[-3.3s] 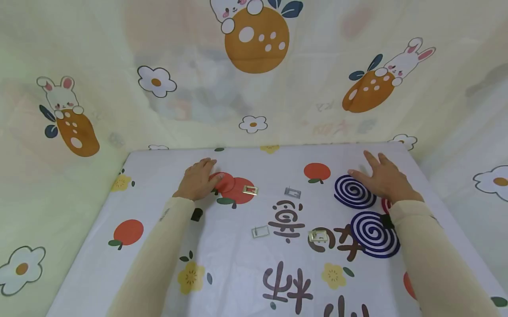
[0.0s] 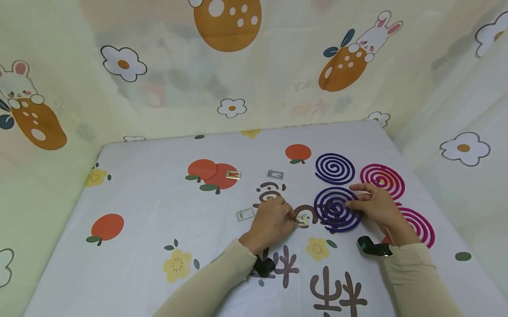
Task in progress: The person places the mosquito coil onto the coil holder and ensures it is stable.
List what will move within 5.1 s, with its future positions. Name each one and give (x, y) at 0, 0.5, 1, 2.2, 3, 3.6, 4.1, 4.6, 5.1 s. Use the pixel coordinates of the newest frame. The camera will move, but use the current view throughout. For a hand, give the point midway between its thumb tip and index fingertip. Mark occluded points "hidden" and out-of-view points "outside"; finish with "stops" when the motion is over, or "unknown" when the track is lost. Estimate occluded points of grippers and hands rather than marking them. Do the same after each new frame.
purple mosquito coil: (338, 209) (336, 210) (326, 210) (304, 216) (302, 220) stops
left hand: (303, 219) (298, 226) (298, 236) (301, 240) stops
right hand: (352, 195) (347, 195) (338, 195) (312, 198) (309, 202) (308, 202) stops

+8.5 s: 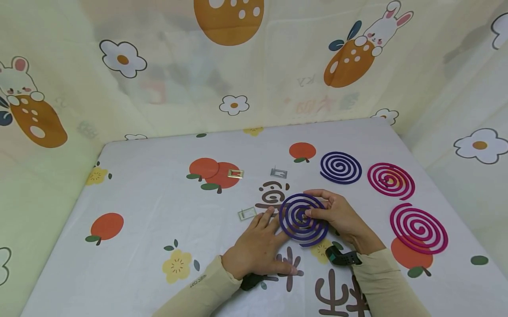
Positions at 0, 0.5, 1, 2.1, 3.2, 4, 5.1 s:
gold metal coil holder: hidden hidden hidden hidden (302, 221) hidden (312, 220)
right hand: (311, 201) (312, 202) (312, 202) (309, 203) (311, 202) (313, 206) (324, 220)

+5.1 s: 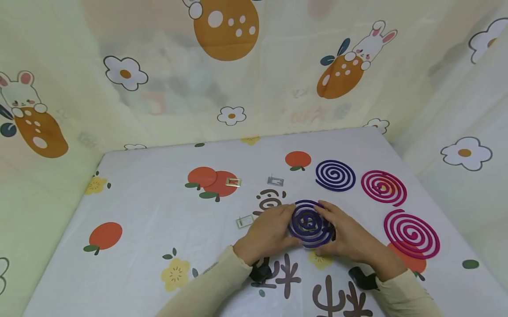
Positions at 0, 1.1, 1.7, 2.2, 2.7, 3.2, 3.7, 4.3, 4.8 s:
purple mosquito coil: (310, 224) (328, 217) (333, 215) stops
silver metal coil holder: (275, 180) (275, 180) (275, 180) (275, 180) (275, 180) (275, 180) (276, 182) (277, 185) (277, 192)
left hand: (306, 221) (323, 214) (328, 214) (329, 215) (322, 207) (280, 175) (281, 180) (281, 185) (281, 192)
right hand: (320, 226) (338, 221) (341, 220) (340, 220) (338, 213) (345, 170) (343, 167) (342, 171) (341, 174)

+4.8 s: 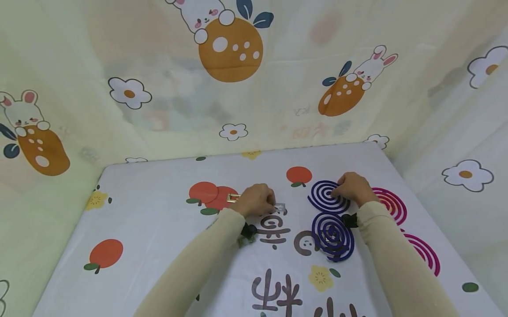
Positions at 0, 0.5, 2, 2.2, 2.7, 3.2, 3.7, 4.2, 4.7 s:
purple mosquito coil: (329, 196) (324, 194) (318, 201) (317, 204) (316, 216) (317, 234) (313, 261) (306, 275) (302, 276)
silver metal coil holder: (279, 208) (280, 214) (281, 225) (281, 225) (282, 233) (291, 265) (287, 277) hidden hidden
left hand: (282, 207) (284, 215) (286, 223) (286, 224) (287, 232) (294, 261) (294, 275) (289, 284) (291, 293)
right hand: (342, 189) (339, 187) (331, 187) (330, 190) (330, 201) (328, 217) (322, 239) (311, 249) (309, 252)

